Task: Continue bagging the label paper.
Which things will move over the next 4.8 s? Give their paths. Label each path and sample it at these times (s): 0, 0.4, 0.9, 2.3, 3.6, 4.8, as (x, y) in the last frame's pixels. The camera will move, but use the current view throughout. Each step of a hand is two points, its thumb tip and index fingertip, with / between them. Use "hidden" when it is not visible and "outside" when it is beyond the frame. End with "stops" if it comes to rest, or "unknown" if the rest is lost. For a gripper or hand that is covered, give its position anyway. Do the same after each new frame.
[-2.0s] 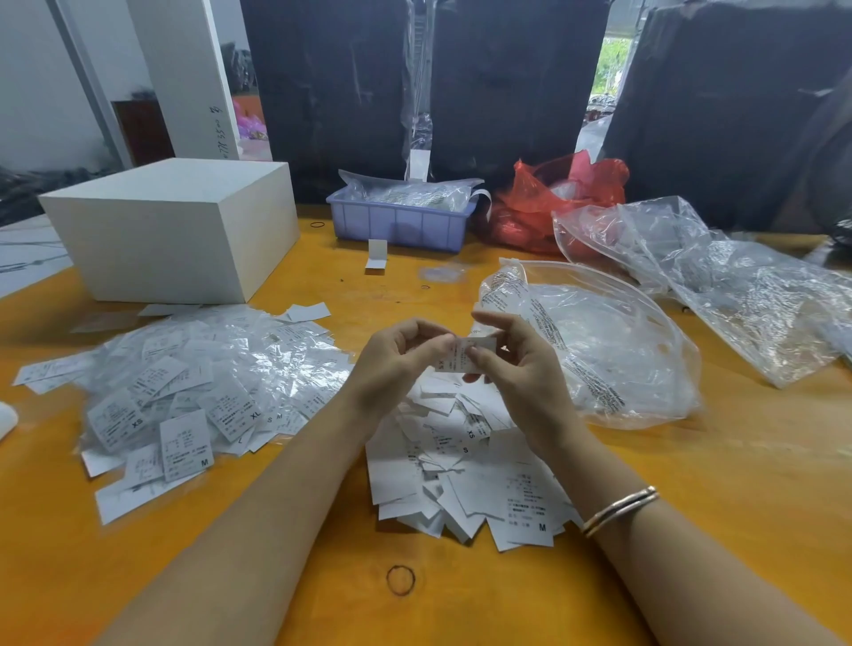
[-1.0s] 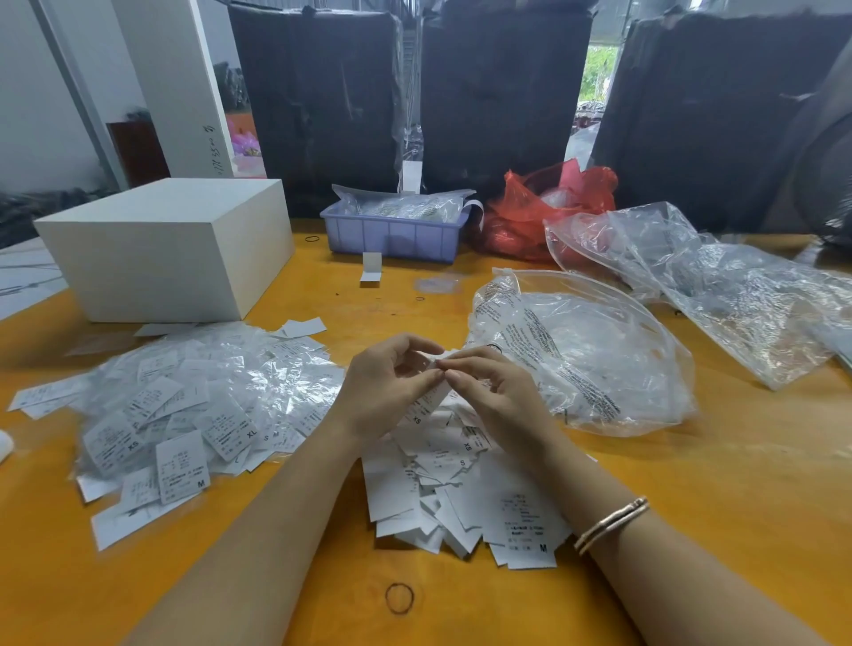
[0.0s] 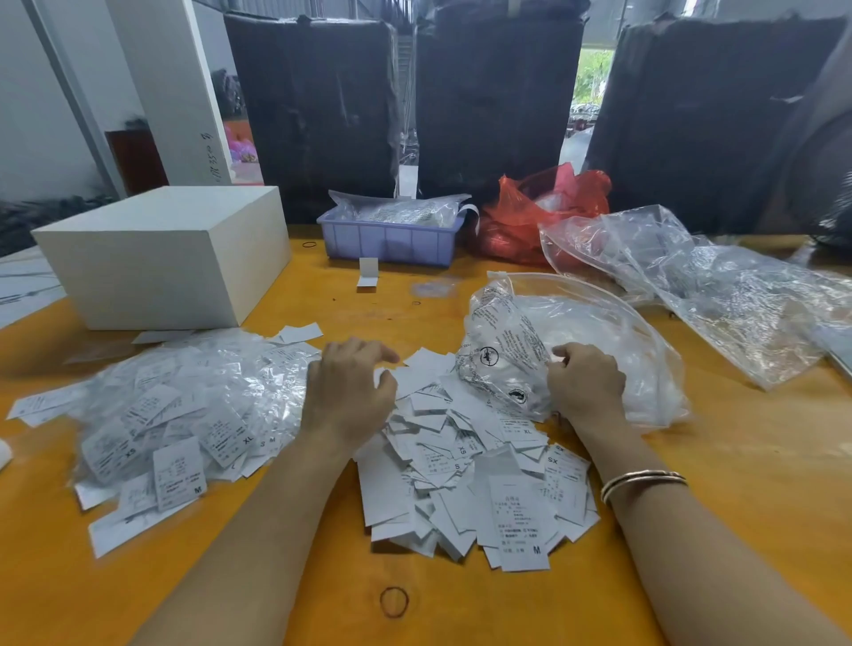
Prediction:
small clear plastic bag: hidden hidden (449, 370) (424, 364) stops
white paper label: hidden hidden hidden (475, 383) (491, 348) (471, 357)
left hand: (384, 366)/(393, 353) (427, 380)/(443, 373) (465, 369)/(462, 363) (424, 348)/(434, 349) (438, 362)/(428, 349) (442, 360)/(444, 361)
right hand: (558, 357)/(554, 347) (550, 346)/(554, 361) (460, 375)/(462, 362) (472, 356)/(472, 364) (485, 347)/(499, 346) (472, 362)/(460, 356)

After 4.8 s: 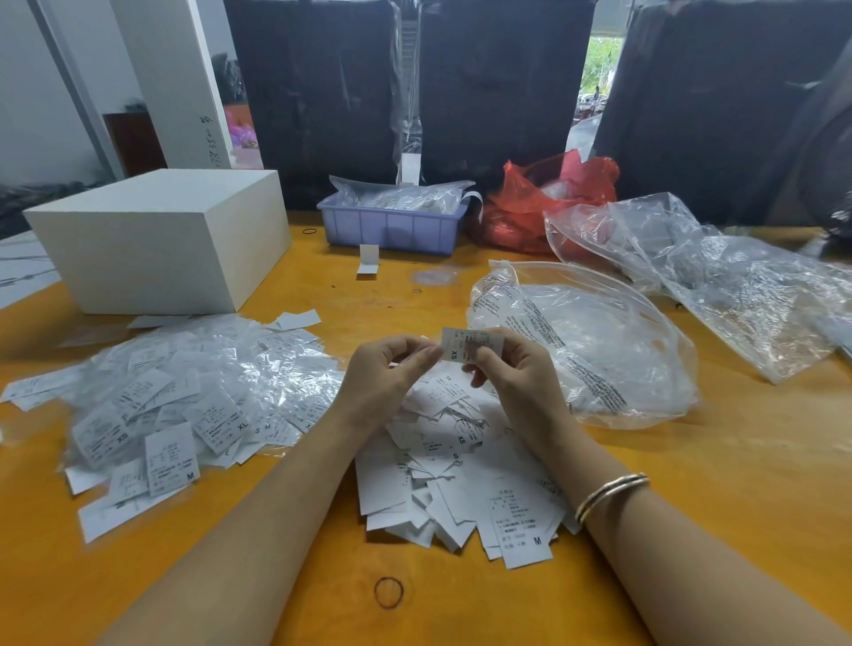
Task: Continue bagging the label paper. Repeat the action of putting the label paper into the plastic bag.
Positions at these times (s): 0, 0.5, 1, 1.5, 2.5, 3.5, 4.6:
white paper label: (471, 345) (478, 338) (476, 342) (479, 339) (464, 359) (470, 345) (435, 363)
left hand: (442, 348)/(444, 349) (442, 353)/(444, 346) (438, 347)/(438, 346) (436, 342)/(436, 347) (435, 342)/(435, 343) (431, 338)/(436, 344) (430, 350)/(428, 334)
right hand: (473, 351)/(460, 344) (480, 348)/(469, 339) (475, 348)/(466, 351) (480, 343)/(470, 349) (464, 358)/(457, 367) (471, 347)/(458, 349) (462, 351)/(459, 354)

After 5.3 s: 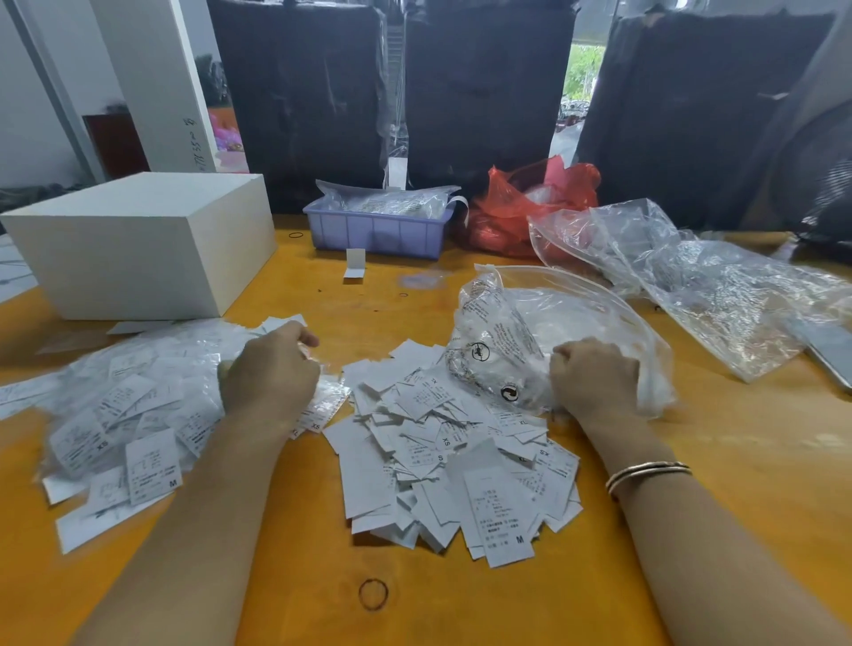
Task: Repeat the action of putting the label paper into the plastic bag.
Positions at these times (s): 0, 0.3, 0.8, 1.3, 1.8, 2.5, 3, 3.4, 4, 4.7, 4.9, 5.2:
small clear plastic bag: hidden hidden hidden (446, 359) (400, 354) (402, 349) (414, 361) (417, 362) (422, 380) (405, 386) (414, 370) (417, 368)
white paper label: hidden hidden hidden hidden hidden (467, 343) (446, 346) (454, 346) (430, 374) (462, 353) (471, 341) (476, 321)
left hand: (304, 350)/(310, 331) (351, 349)/(352, 337) (425, 372)/(436, 365) (446, 363)/(446, 329) (408, 332)/(400, 337) (416, 347)/(405, 335) (428, 366)/(416, 342) (429, 367)/(420, 347) (436, 371)/(431, 354) (410, 373)/(413, 384) (423, 363)/(430, 356) (426, 363)/(425, 365)
right hand: (562, 346)/(556, 350) (553, 347)/(546, 351) (562, 331)/(557, 337) (454, 359)/(454, 353) (432, 400)/(412, 371) (475, 359)/(458, 344) (465, 351)/(467, 312) (473, 343)/(463, 328) (444, 369)/(425, 351) (481, 344)/(466, 329) (494, 342)/(470, 322) (487, 329)/(480, 301)

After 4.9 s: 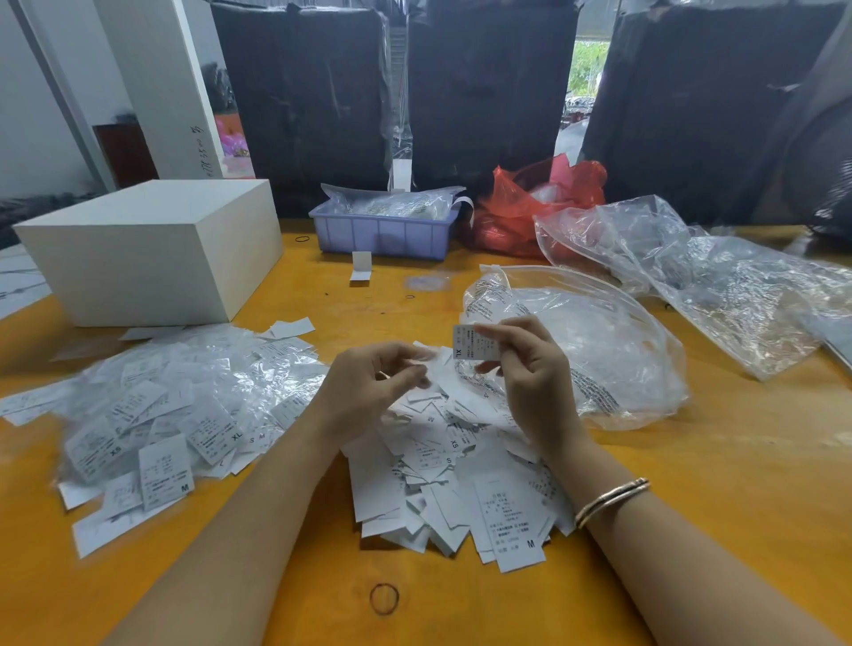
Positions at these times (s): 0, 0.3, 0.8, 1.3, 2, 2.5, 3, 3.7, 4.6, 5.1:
small clear plastic bag: (421, 373) (423, 371) (421, 369) (426, 373) (415, 376) (331, 395) hidden hidden hidden hidden
white paper label: (477, 342) (481, 323) (470, 336) (452, 364) (415, 376) hidden hidden hidden hidden hidden
small clear plastic bag: hidden hidden hidden hidden hidden hidden hidden (443, 362) (408, 341) (422, 356)
white paper label: hidden hidden hidden hidden hidden hidden hidden hidden (447, 363) (478, 332)
left hand: (429, 366)/(436, 359) (432, 366)/(431, 368) (429, 367)/(425, 364) (430, 366)/(431, 362) (427, 359)/(424, 356) (316, 362)/(308, 340) (450, 395)/(457, 391) (433, 352)/(433, 353) (403, 336)/(399, 334) (424, 350)/(418, 346)
right hand: (501, 343)/(475, 324) (493, 331)/(485, 302) (481, 342)/(479, 311) (465, 357)/(450, 330) (435, 381)/(424, 371) (564, 354)/(559, 359) (556, 348)/(546, 340) (458, 358)/(456, 317) (466, 351)/(457, 358) (481, 339)/(482, 325)

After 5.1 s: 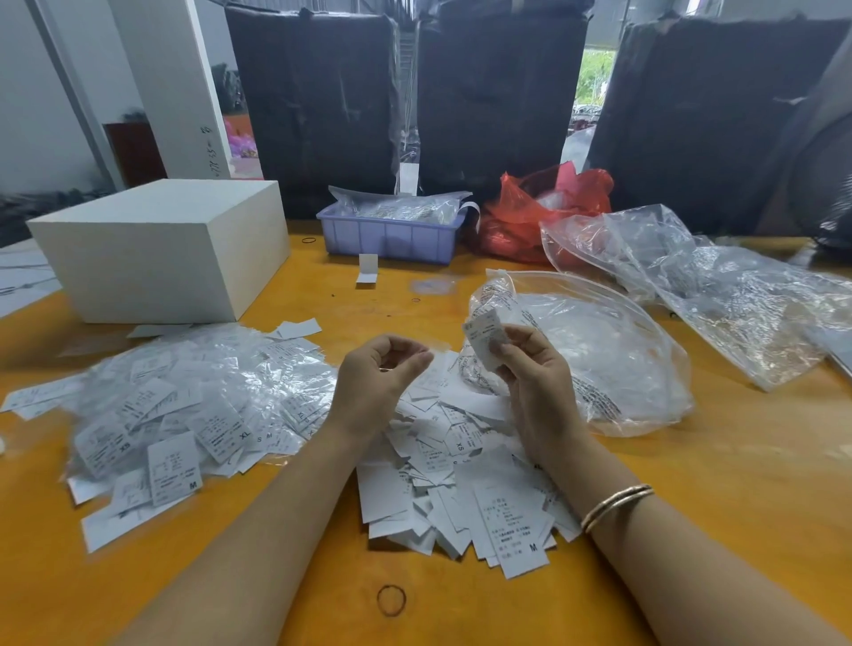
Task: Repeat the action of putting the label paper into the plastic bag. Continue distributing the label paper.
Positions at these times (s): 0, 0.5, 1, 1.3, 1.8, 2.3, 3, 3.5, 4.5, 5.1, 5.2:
small clear plastic bag: (430, 360) (434, 368) (442, 373) (440, 364) (423, 368) (344, 395) hidden hidden hidden hidden hidden
white paper label: (486, 337) (469, 350) (457, 371) (446, 359) (423, 368) hidden hidden hidden hidden hidden hidden
small clear plastic bag: hidden hidden hidden hidden hidden hidden hidden (445, 364) (418, 359) (427, 361) (430, 362)
white paper label: hidden hidden hidden hidden hidden hidden hidden hidden (485, 350) (493, 335) (489, 332)
left hand: (432, 354)/(426, 349) (442, 367)/(437, 359) (451, 366)/(449, 365) (444, 361)/(440, 358) (426, 359)/(428, 353) (325, 364)/(328, 342) (415, 367)/(426, 360) (438, 359)/(458, 350) (426, 359)/(420, 350) (428, 347)/(439, 346) (428, 348)/(442, 349)
right hand: (488, 343)/(490, 330) (477, 348)/(471, 333) (479, 363)/(453, 353) (473, 354)/(475, 336) (481, 363)/(456, 344) (565, 362)/(559, 364) (571, 330)/(574, 333) (452, 361)/(440, 373) (483, 347)/(483, 343) (484, 335)/(495, 325) (482, 337)/(500, 321)

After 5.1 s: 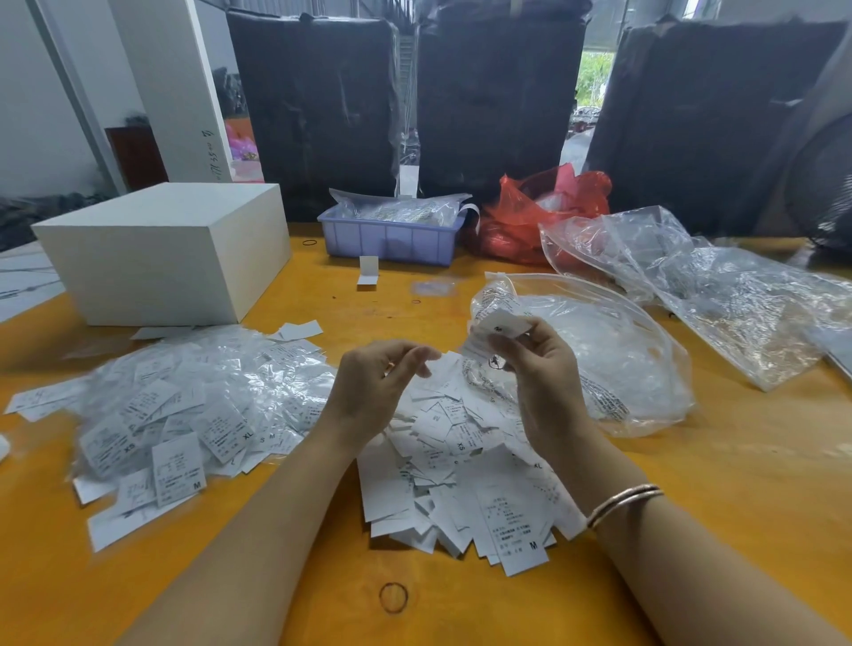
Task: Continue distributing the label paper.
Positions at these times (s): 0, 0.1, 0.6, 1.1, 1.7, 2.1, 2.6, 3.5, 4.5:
small clear plastic bag: (429, 362) (431, 363) (431, 361) (434, 387) (424, 382) (366, 379) hidden hidden hidden
white paper label: (494, 336) (490, 334) (479, 348) (455, 377) (424, 382) (370, 374) hidden hidden hidden
small clear plastic bag: hidden hidden hidden hidden hidden hidden hidden (452, 373) (395, 369)
left hand: (429, 348)/(440, 347) (429, 349)/(443, 350) (430, 351)/(444, 351) (446, 373)/(443, 366) (433, 363)/(431, 357) (365, 344)/(364, 339) (352, 359)/(345, 344) (449, 365)/(459, 348) (373, 350)/(409, 338)
right hand: (485, 336)/(496, 326) (482, 338)/(500, 322) (477, 353)/(490, 321) (450, 379)/(439, 352) (445, 374)/(429, 371) (559, 326)/(541, 315) (559, 352)/(558, 355) (452, 362)/(438, 365) (441, 389)/(441, 383)

